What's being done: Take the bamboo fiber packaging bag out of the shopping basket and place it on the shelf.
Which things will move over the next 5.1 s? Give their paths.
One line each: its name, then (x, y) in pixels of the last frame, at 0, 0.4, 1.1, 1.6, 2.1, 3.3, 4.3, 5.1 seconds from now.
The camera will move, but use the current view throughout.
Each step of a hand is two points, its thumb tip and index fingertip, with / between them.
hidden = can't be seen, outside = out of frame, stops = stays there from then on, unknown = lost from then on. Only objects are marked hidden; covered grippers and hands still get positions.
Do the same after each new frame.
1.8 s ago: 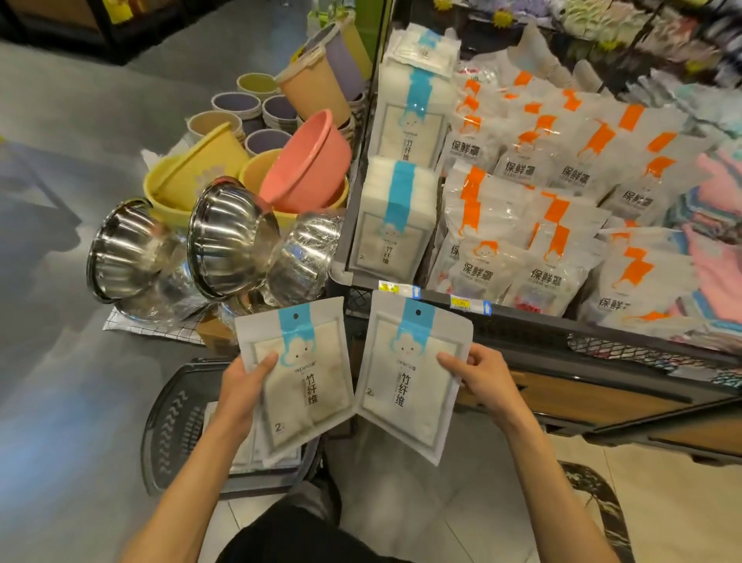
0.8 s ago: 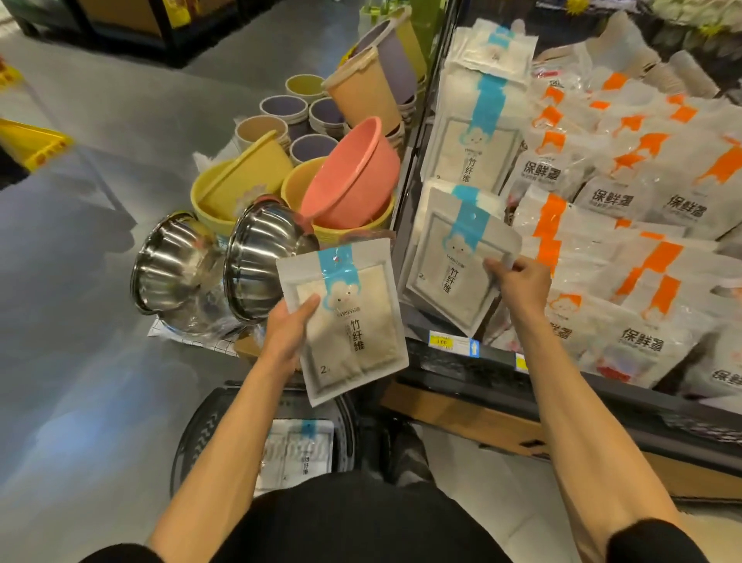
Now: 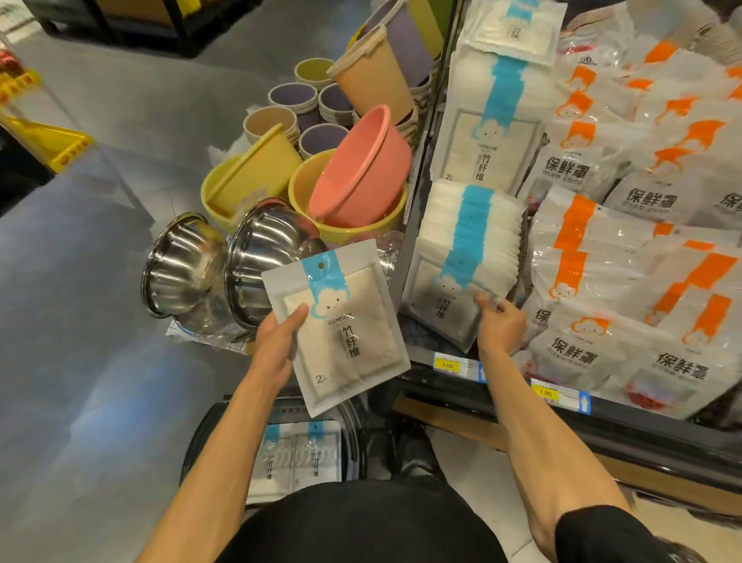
white bamboo fiber bag with blue stripe: (337, 326) (343, 330) (352, 334) (356, 336) (358, 344) (470, 281) (445, 302) (446, 305)
left hand: (306, 310)/(308, 301) (313, 314)/(314, 303) (321, 314)/(321, 304) (325, 316)/(324, 305) (331, 319)/(332, 308) (427, 273)/(412, 267) (400, 318)/(385, 289) (401, 321)/(385, 288)
right hand: (479, 293)/(483, 320) (475, 297)/(481, 305) (479, 289)/(489, 304) (480, 291)/(491, 294) (487, 289)/(498, 275) (486, 262)/(506, 251) (456, 284)/(466, 284) (461, 284)/(471, 280)

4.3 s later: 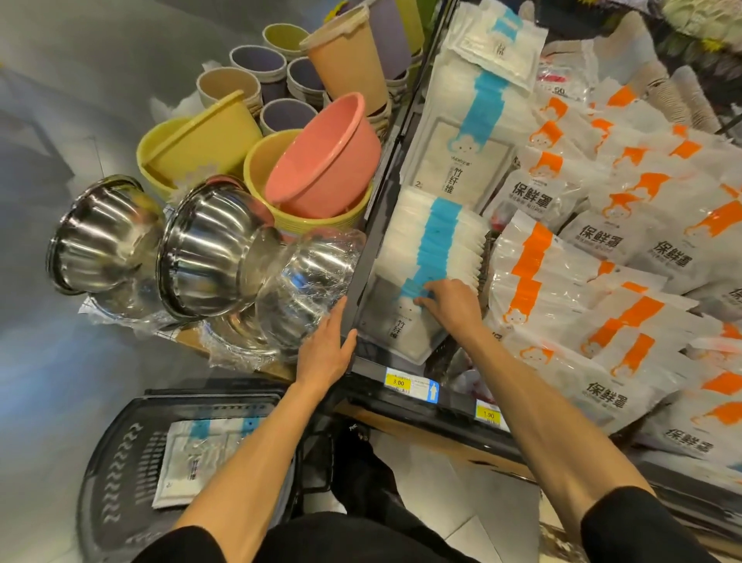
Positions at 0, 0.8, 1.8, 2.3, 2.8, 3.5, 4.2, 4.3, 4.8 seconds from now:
left hand: (355, 329)/(342, 296) (356, 333)/(342, 296) (316, 341)/(315, 306) (225, 470)/(222, 424) (91, 528)/(95, 481) (89, 486)/(90, 462) (182, 440)/(176, 435) (186, 445)/(178, 437) (179, 453)/(162, 444)
right hand: (415, 300)/(425, 299) (421, 300)/(430, 297) (398, 370)/(411, 329) (326, 467)/(341, 414) (225, 510)/(241, 452) (183, 483)/(205, 447) (252, 440)/(265, 424) (254, 442)/(268, 426) (254, 448)/(280, 434)

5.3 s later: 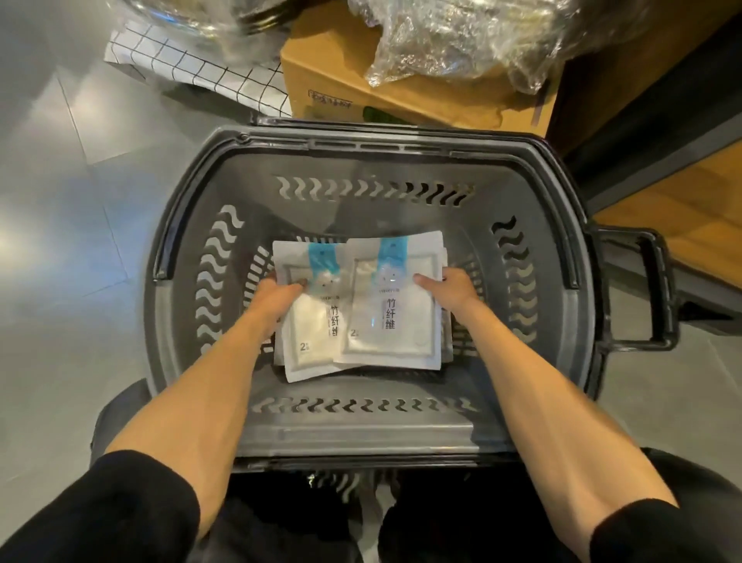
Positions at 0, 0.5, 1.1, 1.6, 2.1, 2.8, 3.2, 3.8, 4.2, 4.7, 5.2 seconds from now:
white bamboo fiber bag with blue stripe: (393, 302) (564, 384) hidden hidden hidden hidden hidden hidden hidden hidden hidden
white bamboo fiber bag with blue stripe: (315, 310) (247, 349) hidden hidden hidden hidden hidden hidden hidden hidden hidden
left hand: (306, 283)/(301, 280) (215, 267)/(272, 264) unknown
right hand: (416, 277)/(421, 280) (666, 328)/(667, 316) unknown

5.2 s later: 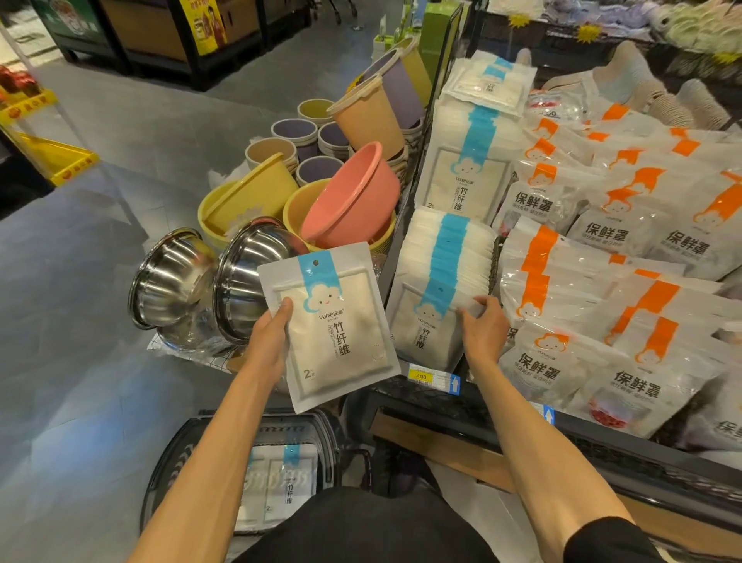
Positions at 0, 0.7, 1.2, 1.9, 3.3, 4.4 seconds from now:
white bamboo fiber bag with blue stripe: (330, 326) (374, 333) (435, 316) (456, 286) (420, 334) (418, 326)
left hand: (291, 302)/(301, 298) (352, 296)/(363, 300) (414, 276)/(407, 301) (396, 326)/(368, 297) (390, 342)/(363, 310) (364, 322)/(360, 301)
right hand: (460, 308)/(474, 301) (456, 300)/(462, 261) (459, 293)/(471, 276) (467, 273)/(483, 265) (441, 310)/(442, 308) (436, 323)/(448, 297)

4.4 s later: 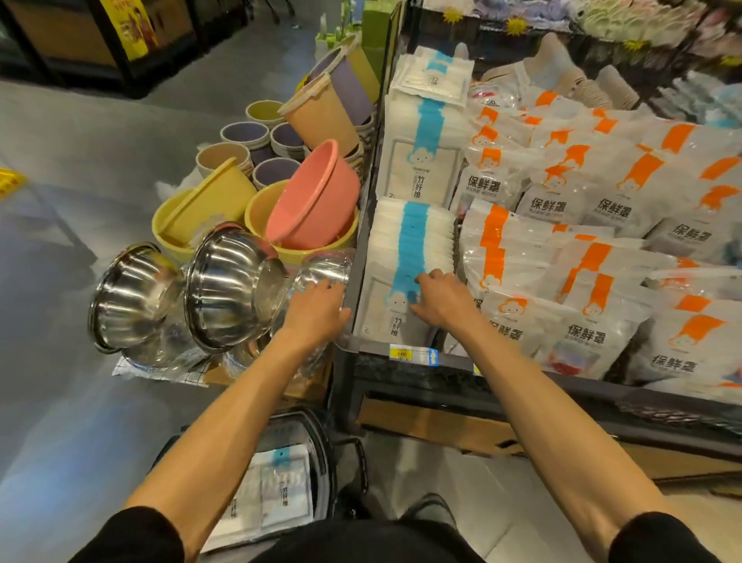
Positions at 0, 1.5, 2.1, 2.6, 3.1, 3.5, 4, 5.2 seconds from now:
white bamboo fiber bag with blue stripe: (285, 485) (285, 485) (285, 485) (285, 485) (281, 487) (280, 490) (262, 498) outside
white bamboo fiber bag with blue stripe: (235, 505) (235, 505) (235, 505) (235, 505) (234, 499) (233, 502) (220, 503) outside
left hand: (344, 308)/(338, 289) (125, 466)/(123, 433) (171, 483)/(167, 468) (218, 472)/(209, 464) (226, 486)/(205, 472) (222, 485)/(209, 487) (212, 482)/(214, 480) outside/(232, 558)
right hand: (411, 301)/(420, 277) (221, 463)/(242, 427) (250, 469)/(261, 444) (281, 465)/(288, 449) (291, 475)/(302, 459) (288, 474)/(307, 455) (280, 473)/(284, 468) (383, 556)/(381, 548)

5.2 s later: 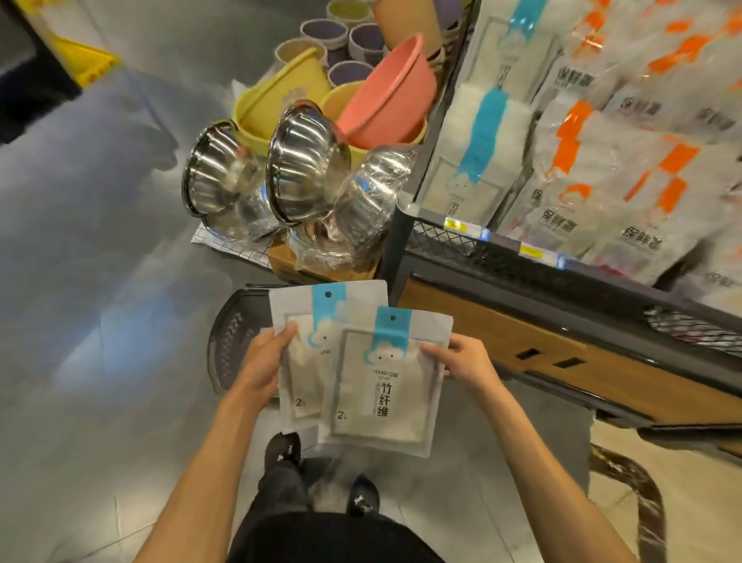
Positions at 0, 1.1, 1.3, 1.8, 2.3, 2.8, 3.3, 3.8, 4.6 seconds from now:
white bamboo fiber bag with blue stripe: (385, 380) (475, 164) (485, 124) (472, 160) (463, 187) (464, 184) (462, 185) (460, 187) hidden
white bamboo fiber bag with blue stripe: (313, 354) (373, 156) (367, 134) (371, 110) (395, 92) (407, 89) (406, 91) (410, 91) (476, 76)
left hand: (295, 328)/(304, 326) (325, 177)/(332, 178) (321, 164)/(329, 165) (325, 155)/(331, 153) (337, 144)/(343, 140) (349, 143)/(355, 139) (351, 145)/(357, 141) (359, 142)/(366, 139) (444, 111)/(451, 111)
right hand: (421, 343)/(419, 341) (515, 140)/(516, 139) (525, 114)/(529, 113) (496, 157)/(506, 152) (484, 184)/(486, 191) (488, 179)/(494, 193) (491, 176)/(499, 182) (485, 178)/(505, 171) (487, 124)/(491, 96)

